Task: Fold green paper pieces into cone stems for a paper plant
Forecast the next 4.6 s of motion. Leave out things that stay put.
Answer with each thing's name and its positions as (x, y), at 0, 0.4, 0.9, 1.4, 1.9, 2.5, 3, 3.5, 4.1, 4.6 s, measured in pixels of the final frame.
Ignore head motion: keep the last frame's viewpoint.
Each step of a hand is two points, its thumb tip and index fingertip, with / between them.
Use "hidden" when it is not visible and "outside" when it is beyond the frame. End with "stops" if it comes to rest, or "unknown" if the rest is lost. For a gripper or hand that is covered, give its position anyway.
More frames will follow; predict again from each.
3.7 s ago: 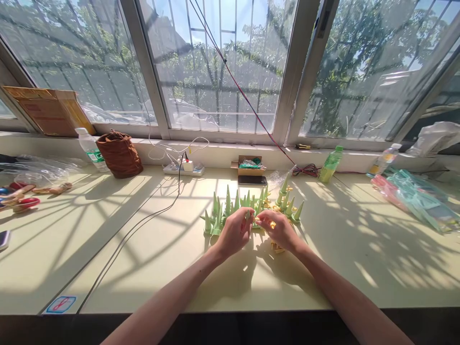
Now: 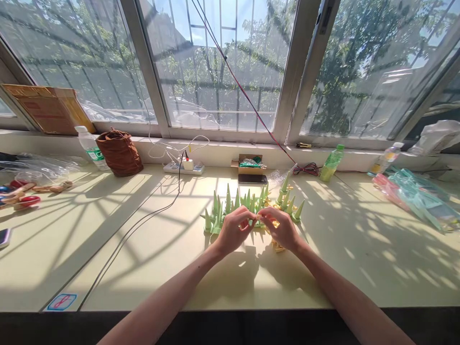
green paper cone: (254, 221) (254, 221) (255, 222) (255, 222) (255, 222) (254, 214) (256, 223) (281, 204) (306, 189) (301, 199)
left hand: (256, 220)/(258, 222) (256, 221)/(258, 223) (257, 221)/(259, 222) (257, 222)/(259, 224) (258, 222)/(260, 224) (255, 219)/(257, 216) (262, 228)/(260, 221) (255, 222)/(256, 225) (254, 226)/(252, 232) (251, 228)/(252, 225)
right hand: (261, 217)/(259, 218) (261, 218)/(259, 219) (261, 218)/(260, 220) (261, 218)/(262, 223) (261, 218)/(263, 224) (268, 210)/(265, 215) (259, 220)/(260, 225) (287, 197)/(287, 199) (312, 192)/(310, 190) (307, 190)/(306, 195)

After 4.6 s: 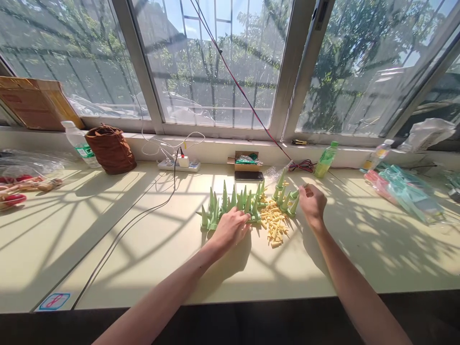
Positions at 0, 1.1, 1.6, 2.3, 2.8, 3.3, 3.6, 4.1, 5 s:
small yellow piece: hidden hidden hidden hidden hidden hidden hidden (261, 216) (265, 199)
left hand: (247, 224)/(248, 222) (246, 220)/(247, 221) (249, 213)/(251, 215) (248, 207)/(243, 200) (254, 212)/(251, 215) (253, 212)/(248, 215) (252, 209)/(248, 215) stops
right hand: (301, 186)/(300, 191) (300, 184)/(296, 193) (267, 204)/(266, 211) (253, 224)/(251, 218) (251, 224)/(251, 218) (266, 205)/(265, 200) (262, 214)/(261, 212) (261, 216)/(259, 212) (267, 202)/(264, 200)

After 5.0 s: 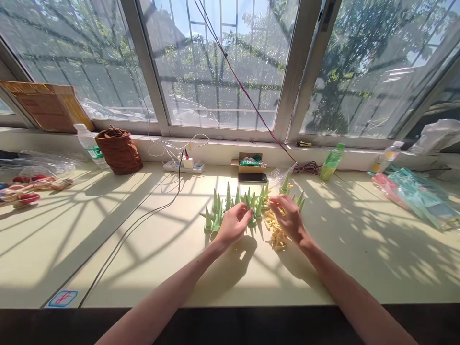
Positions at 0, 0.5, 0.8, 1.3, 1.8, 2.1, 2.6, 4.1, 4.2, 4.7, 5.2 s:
small yellow piece: (270, 201) (259, 210) (258, 211) (257, 212) (257, 214) stops
right hand: (271, 205)/(268, 202) (262, 213)/(257, 210) (261, 214)/(258, 211) (261, 214)/(258, 212) (260, 214)/(259, 214) (260, 215)/(259, 216) (260, 214)/(256, 215) (260, 214)/(260, 217) (260, 213)/(261, 217) (258, 218)/(257, 213) (260, 215)/(263, 224)

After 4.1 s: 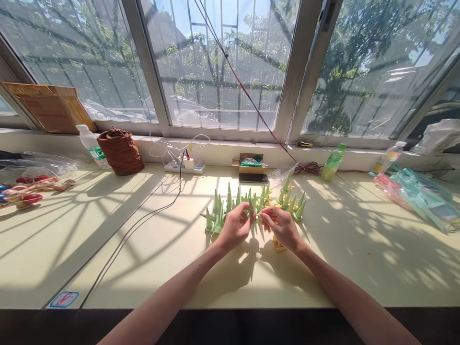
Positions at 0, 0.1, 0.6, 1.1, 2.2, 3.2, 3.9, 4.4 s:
left hand: (255, 216)/(255, 216) (254, 217)/(254, 217) (255, 212)/(253, 213) (256, 218)/(255, 220) (257, 211)/(255, 208) (260, 221)/(259, 208) (253, 207)/(252, 236) (255, 210)/(255, 232)
right hand: (261, 214)/(261, 217) (261, 214)/(262, 218) (259, 219)/(258, 214) (261, 216)/(264, 224) (266, 212)/(265, 217) (267, 211)/(269, 222) stops

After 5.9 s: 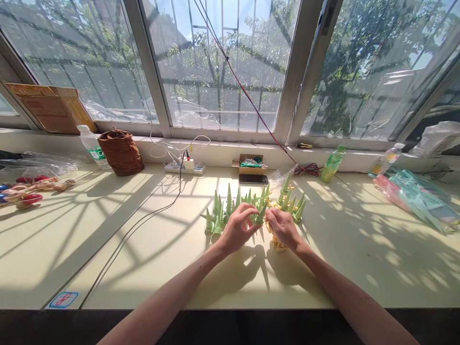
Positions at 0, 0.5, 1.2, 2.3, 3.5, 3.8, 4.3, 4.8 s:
green paper cone: (260, 216) (264, 217) (265, 227) (261, 211) (260, 216) (260, 217) (262, 218) (264, 213)
left hand: (263, 225)/(261, 217) (258, 214)/(253, 234) (265, 225)/(259, 228) (259, 220)/(255, 218) (264, 228)/(261, 225) (265, 232)/(259, 221) (262, 229)/(262, 221) (256, 215)/(254, 222)

